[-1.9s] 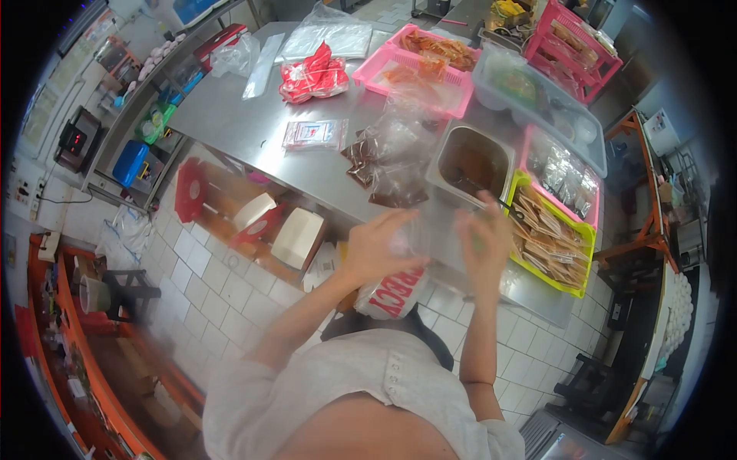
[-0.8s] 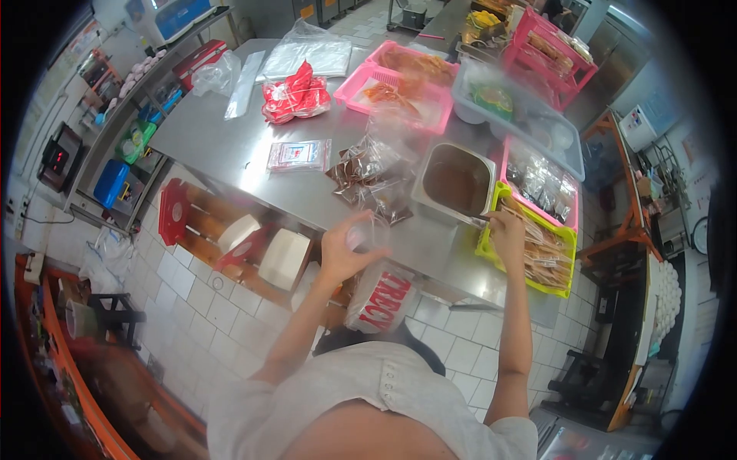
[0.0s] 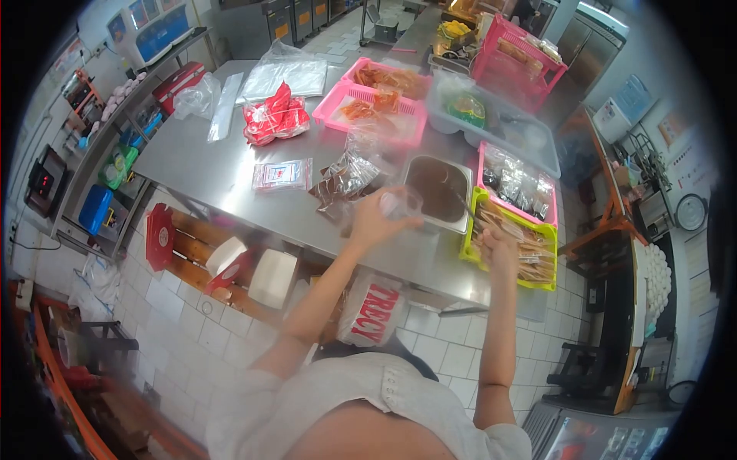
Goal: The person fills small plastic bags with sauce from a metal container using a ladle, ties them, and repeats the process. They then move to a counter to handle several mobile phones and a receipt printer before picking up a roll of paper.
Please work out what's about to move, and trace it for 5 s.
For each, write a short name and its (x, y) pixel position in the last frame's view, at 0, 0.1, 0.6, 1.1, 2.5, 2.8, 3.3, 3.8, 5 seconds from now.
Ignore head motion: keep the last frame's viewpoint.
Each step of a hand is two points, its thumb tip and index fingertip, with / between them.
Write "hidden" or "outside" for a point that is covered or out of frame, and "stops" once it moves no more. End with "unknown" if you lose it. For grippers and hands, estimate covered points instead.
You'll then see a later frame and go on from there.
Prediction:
black ladle: (463, 204) (474, 186) (500, 173) (488, 187) hidden (450, 210) stops
small clear plastic bag: (404, 205) (416, 194) (446, 180) (443, 183) (424, 217) (409, 236) (370, 245) (332, 186) hidden
small stack of empty clear bags: (388, 205) (400, 194) (425, 173) (422, 178) (402, 216) (388, 225) (342, 236) (293, 246) (350, 254)
left hand: (417, 222)/(402, 189) (428, 212)/(413, 179) (458, 194)/(444, 158) (456, 200)/(440, 161) (437, 228)/(418, 194) (414, 220)/(406, 215) (363, 226)/(356, 228) (284, 230)/(286, 224) (368, 248)/(368, 249)
right hand: (483, 230)/(478, 225) (500, 221)/(493, 215) (537, 218)/(531, 210) (536, 228)/(533, 220) (425, 227)/(435, 209) (419, 229)/(422, 216) (391, 248)/(396, 245) (337, 164)/(342, 166) (387, 248)/(384, 237)

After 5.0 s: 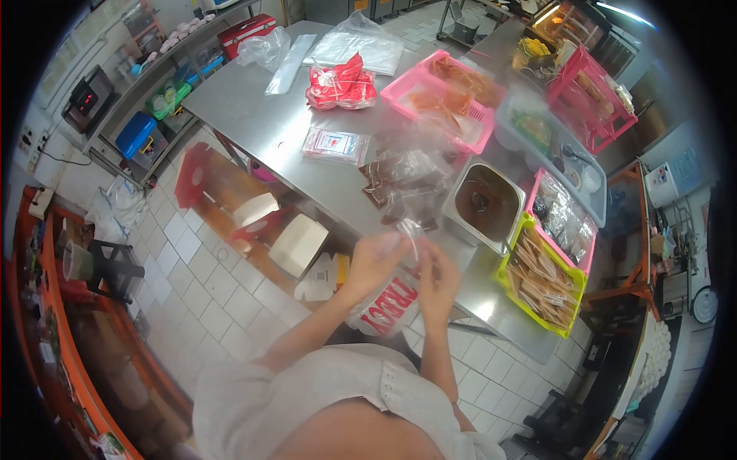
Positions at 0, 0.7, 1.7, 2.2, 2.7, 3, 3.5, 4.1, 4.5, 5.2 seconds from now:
black ladle: (495, 228) (495, 228) (495, 228) (498, 224) (498, 237) (496, 246) (499, 235) (570, 195) (562, 210) (554, 213)
small clear plastic bag: (411, 239) (421, 262) (440, 250) (417, 235) (399, 233) (407, 224) (441, 214) (511, 196) (513, 197) (506, 201)
small stack of empty clear bags: (389, 245) (412, 267) (419, 256) (399, 236) (380, 231) (389, 224) (424, 208) (494, 180) (494, 182) (486, 184)
left hand: (409, 244)/(409, 245) (412, 275)/(411, 257) (434, 271)/(442, 231) (428, 259)/(426, 210) (411, 253)/(403, 212) (416, 246)/(407, 205) (453, 231)/(443, 193) (519, 212)/(509, 169) (524, 214)/(513, 169) (516, 216)/(506, 172)
right hand: (428, 250)/(428, 237) (423, 268)/(425, 260) (444, 269)/(450, 253) (521, 249)/(521, 241) (512, 248)/(508, 238) (511, 263)/(507, 255) (510, 265)/(507, 257) (586, 255)/(586, 242) (588, 264)/(589, 249) (581, 262)/(578, 252)

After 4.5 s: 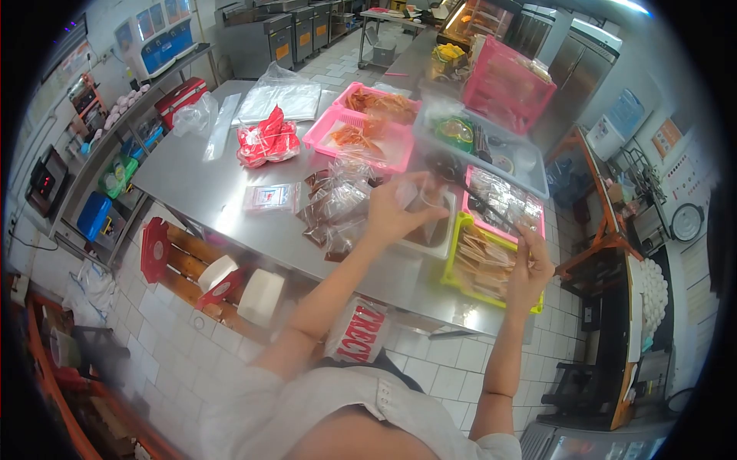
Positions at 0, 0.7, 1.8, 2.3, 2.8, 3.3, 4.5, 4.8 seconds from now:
black ladle: (477, 199) (470, 204) (430, 236) stops
small clear plastic bag: (428, 202) (422, 208) (393, 248) (361, 279) (351, 290) (303, 218) hidden hidden
small clear plastic bag: hidden hidden hidden hidden hidden hidden (342, 275) (350, 297)
small stack of empty clear bags: (407, 194) (399, 199) (369, 248) (340, 278) (335, 293) (282, 289) (326, 287) (331, 296)
left hand: (442, 214)/(422, 177) (434, 219)/(416, 182) (400, 259)/(378, 225) (357, 269)/(352, 266) (341, 287)/(335, 279) (277, 269)/(279, 266) (339, 282)/(342, 280) (349, 292)/(347, 292)
right hand: (522, 238)/(517, 225) (515, 239)/(509, 231) (411, 260)/(424, 228) (368, 277)/(368, 266) (361, 286)/(365, 283) (310, 205)/(315, 208) (360, 280)/(355, 272) (354, 297)/(353, 286)

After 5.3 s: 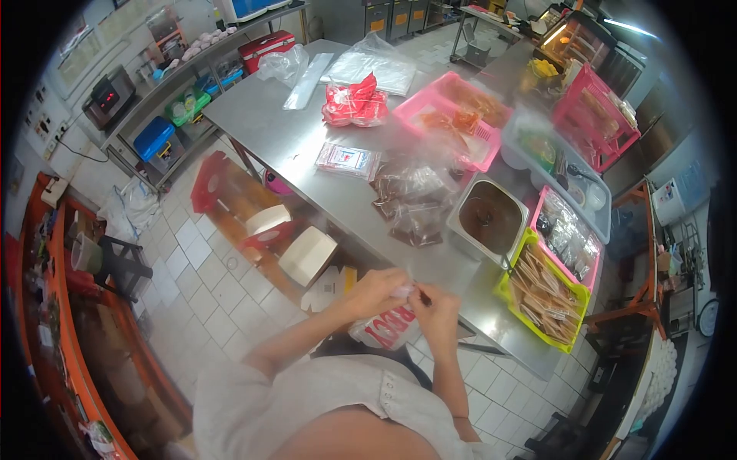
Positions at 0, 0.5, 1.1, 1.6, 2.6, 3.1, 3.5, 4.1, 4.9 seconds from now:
black ladle: (497, 244) (497, 244) (497, 244) (501, 246) (504, 220) (501, 255) (492, 260) (526, 222) (545, 222)
small clear plastic bag: (411, 289) (424, 283) (441, 288) (411, 270) (396, 266) (391, 264) (406, 253) (466, 213) (501, 210)
small stack of empty clear bags: (401, 291) (413, 285) (428, 294) (397, 274) (382, 269) (377, 266) (389, 252) (450, 213) (480, 199)
left hand: (404, 302)/(406, 287) (417, 295)/(414, 282) (434, 305)/(449, 271) (423, 295)/(412, 238) (408, 287)/(394, 238) (402, 282)/(388, 237) (416, 272)/(401, 231) (475, 234)/(462, 199) (509, 227)/(502, 184)
right hand: (416, 291)/(417, 285) (428, 290)/(426, 280) (442, 298)/(445, 280) (502, 257)/(515, 254) (523, 239)/(520, 230) (519, 263)/(514, 257) (503, 282)/(498, 276) (542, 261)/(539, 252) (574, 277)/(576, 258)

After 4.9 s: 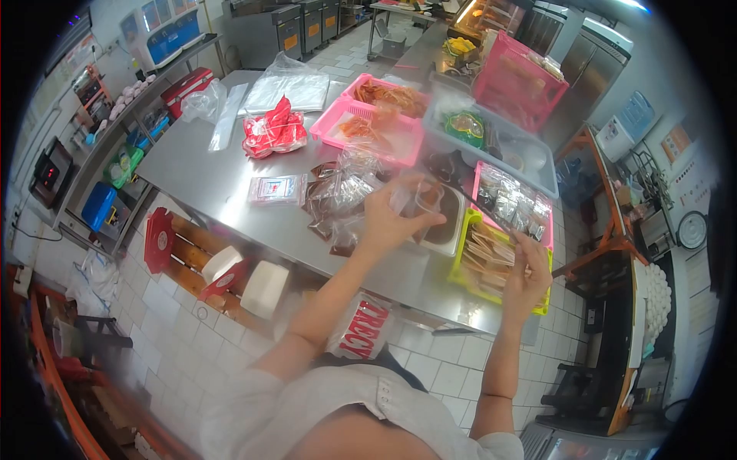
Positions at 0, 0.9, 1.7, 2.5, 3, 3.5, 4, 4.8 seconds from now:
black ladle: (474, 205) (468, 205) (418, 241) stops
small clear plastic bag: (427, 204) (421, 206) (384, 263) (342, 270) (340, 227) hidden hidden hidden
small clear plastic bag: hidden hidden hidden hidden hidden hidden (342, 275) (358, 282)
small stack of empty clear bags: (402, 200) (396, 201) (355, 255) (308, 262) (296, 276) (328, 263) (320, 268) (334, 272)
left hand: (439, 219)/(421, 179) (436, 220)/(417, 179) (377, 247)/(375, 241) (324, 255)/(322, 256) (292, 263)/(292, 253) (338, 269)/(342, 256) (334, 277)/(342, 252) (349, 274)/(352, 259)
right hand: (520, 249)/(517, 231) (508, 242)/(503, 231) (401, 264)/(401, 256) (353, 270)/(357, 265) (310, 270)/(323, 244) (342, 280)/(334, 277) (338, 282)/(344, 271) (373, 279)/(371, 277)

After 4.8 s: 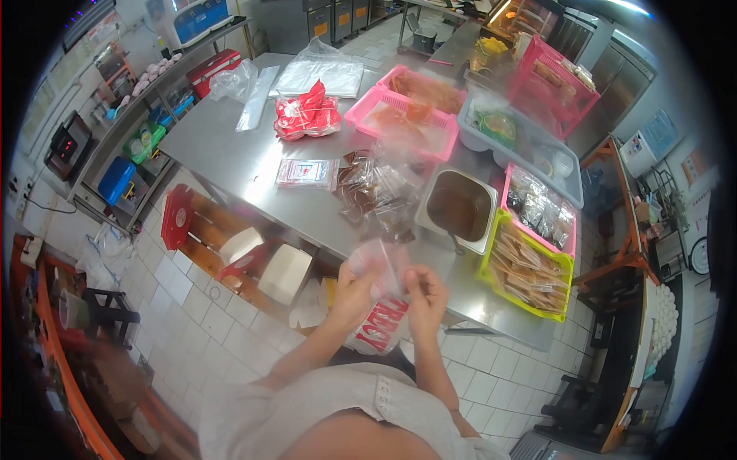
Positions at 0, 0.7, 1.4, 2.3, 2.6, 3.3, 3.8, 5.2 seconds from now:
black ladle: (451, 236) (451, 236) (451, 236) (451, 236) (454, 230) (471, 235) (460, 247) (525, 207)
small clear plastic bag: (393, 273) (408, 272) (410, 286) (422, 270) (392, 264) (369, 256) (387, 243) (479, 201)
small stack of empty clear bags: (368, 260) (386, 281) (400, 298) (398, 284) (379, 271) (351, 263) (370, 247) (455, 192)
left hand: (385, 263)/(388, 248) (406, 278)/(404, 279) (396, 302)/(396, 286) (410, 292)/(417, 250) (405, 279)/(394, 228) (382, 273)/(363, 238) (396, 261)/(382, 226) (487, 213)/(473, 171)
right hand: (408, 270)/(406, 269) (415, 277)/(419, 267) (415, 285)/(418, 279) (435, 267)/(447, 262) (457, 238)/(467, 237) (490, 240)/(485, 232) (476, 268)/(471, 265) (566, 264)/(566, 243)

